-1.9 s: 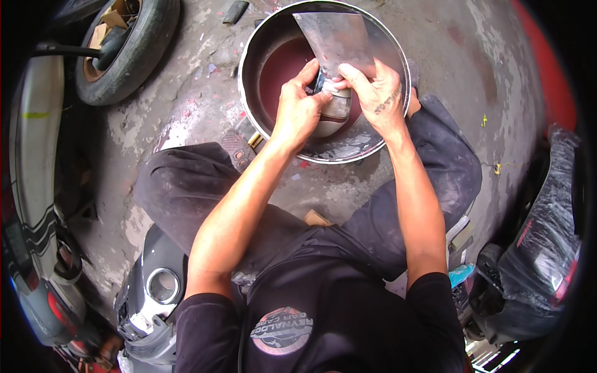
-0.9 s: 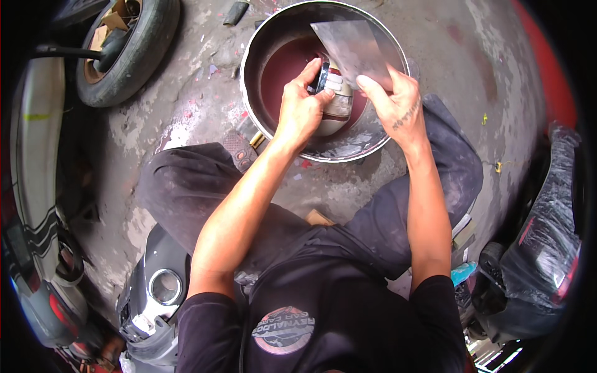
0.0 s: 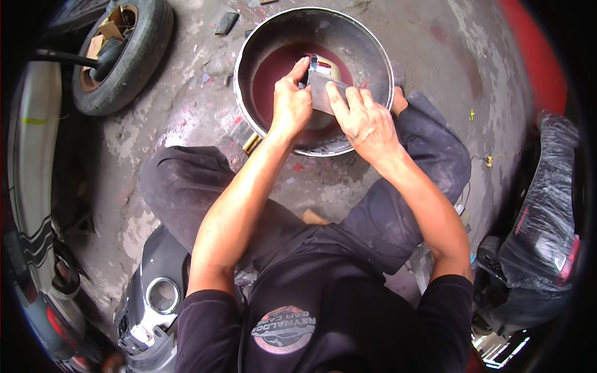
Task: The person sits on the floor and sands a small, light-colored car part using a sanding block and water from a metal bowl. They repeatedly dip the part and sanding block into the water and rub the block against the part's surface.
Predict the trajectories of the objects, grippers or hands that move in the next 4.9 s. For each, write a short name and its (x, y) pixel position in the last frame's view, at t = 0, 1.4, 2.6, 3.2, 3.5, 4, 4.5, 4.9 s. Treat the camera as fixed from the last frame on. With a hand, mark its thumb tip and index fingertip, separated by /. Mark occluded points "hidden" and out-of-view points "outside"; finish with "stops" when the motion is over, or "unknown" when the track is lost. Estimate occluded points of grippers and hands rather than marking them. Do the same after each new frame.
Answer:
flat rectangular metal scraper: (332, 95) (330, 88) (327, 76) (334, 62) (326, 85) (366, 78) (331, 80) (332, 85)
left hand: (312, 86)/(308, 62) (320, 81)/(313, 59) (319, 83)/(313, 59) (314, 79)/(304, 59) (311, 84)/(304, 61) (307, 72)/(304, 61) (316, 81)/(304, 61) (316, 79)/(301, 61)
right hand: (348, 109)/(335, 84) (343, 106)/(331, 78) (348, 93)/(336, 68) (353, 88)/(341, 62) (346, 94)/(331, 71) (372, 81)/(371, 67) (354, 95)/(339, 76) (351, 74)/(342, 52)

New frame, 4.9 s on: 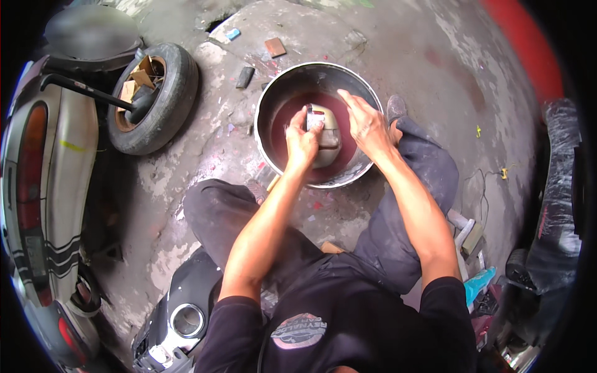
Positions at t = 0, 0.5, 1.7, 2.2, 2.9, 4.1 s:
right hand: (345, 116)/(334, 99) (345, 138)/(326, 126) (337, 129)/(320, 112) (343, 136)/(325, 119) (333, 129)/(318, 109) (332, 126)/(318, 107)

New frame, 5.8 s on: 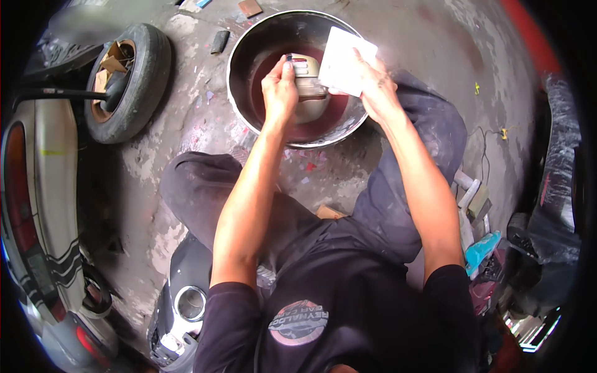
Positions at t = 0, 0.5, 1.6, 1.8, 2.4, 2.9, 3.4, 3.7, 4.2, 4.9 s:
flat rectangular metal scraper: (347, 62) (324, 88) (322, 88) (325, 85) (328, 90) (324, 93) stops
beige car side-mirror housing: (308, 88) (296, 93) (292, 90) (293, 91) (298, 90) (305, 90) (306, 90) (306, 88) (305, 91) (307, 86)
left hand: (292, 65)/(288, 57) (290, 70)/(291, 60) (287, 72)/(285, 61) (285, 72)/(283, 61) (285, 74)/(287, 60) (296, 75)/(294, 59) stops
right hand: (349, 55)/(340, 49) (322, 84)/(325, 70) (320, 87)/(317, 76) (327, 83)/(322, 74) (330, 88)/(325, 74) (323, 87)/(320, 74) (328, 89)/(321, 71) (320, 92)/(316, 73) (325, 93)/(321, 81) (329, 93)/(322, 75)

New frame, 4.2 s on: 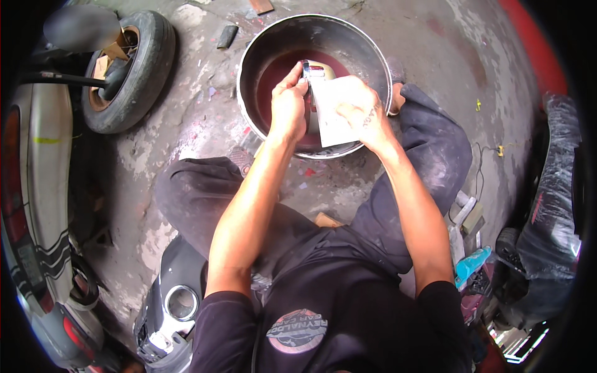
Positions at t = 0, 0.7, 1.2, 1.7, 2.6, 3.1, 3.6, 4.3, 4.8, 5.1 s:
flat rectangular metal scraper: (338, 110) (335, 107) (342, 106) (338, 112) (333, 83) (335, 77) (332, 80) (323, 75) stops
beige car side-mirror housing: (314, 98) (317, 93) (318, 99) (319, 98) (314, 107) (316, 110) stops
left hand: (304, 81)/(303, 64) (308, 83)/(306, 65) (310, 85)/(307, 68) (311, 88)/(307, 68) (309, 89)/(297, 73) (314, 94)/(296, 79) (313, 96)/(296, 84) (315, 97)/(306, 89) (315, 98)/(309, 93) (317, 94)/(312, 88)
right hand: (337, 104)/(334, 91) (341, 103)/(334, 84) (342, 98)/(336, 85) (339, 104)/(332, 91) (342, 88)/(344, 69) (336, 83)/(325, 68) (332, 86)/(320, 71) (325, 83)/(309, 72) (317, 78)/(305, 64) (319, 82)/(308, 74)

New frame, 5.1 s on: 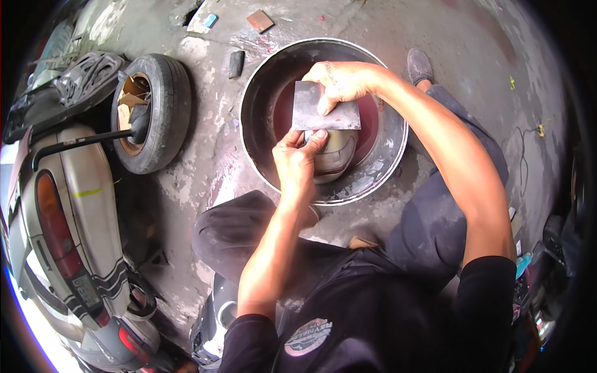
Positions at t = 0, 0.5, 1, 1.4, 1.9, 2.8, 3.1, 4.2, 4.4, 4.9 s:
left hand: (325, 131)/(321, 123) (324, 133)/(318, 123) (322, 131)/(321, 126) (324, 130)/(321, 124) (324, 134)/(320, 124) (326, 131)/(325, 129) (325, 130)/(322, 130) (325, 134)/(321, 126) (325, 133)/(321, 126) (310, 129)/(312, 119)
right hand: (328, 114)/(315, 105) (323, 117)/(309, 105) (321, 113)/(309, 99) (322, 114)/(310, 101) (323, 113)/(311, 100) (323, 118)/(305, 90) (321, 116)/(311, 100) (329, 117)/(309, 95) (326, 115)/(313, 100) (333, 113)/(322, 100)

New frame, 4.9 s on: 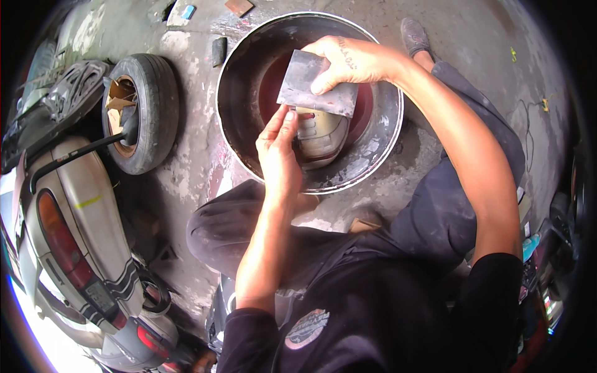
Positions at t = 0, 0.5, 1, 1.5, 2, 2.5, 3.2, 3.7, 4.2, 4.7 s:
flat rectangular metal scraper: (319, 84) (324, 91) (318, 94) (310, 86) (310, 89) (323, 87) (311, 88) stops
left hand: (295, 114)/(297, 101) (310, 115)/(301, 103) (308, 113)/(301, 107) (302, 115)/(304, 108) (306, 115)/(306, 110) (309, 117)/(298, 102) (307, 113)/(303, 107) (304, 116)/(299, 107) (306, 117)/(305, 108) (305, 115)/(304, 112)
right hand: (317, 94)/(305, 80) (323, 98)/(312, 84) (315, 101)/(302, 90) (309, 95)/(290, 73) (308, 98)/(296, 87) (320, 94)/(304, 80) (309, 95)/(298, 83) (306, 99)/(291, 86) (308, 94)/(295, 74) (304, 96)/(291, 76)

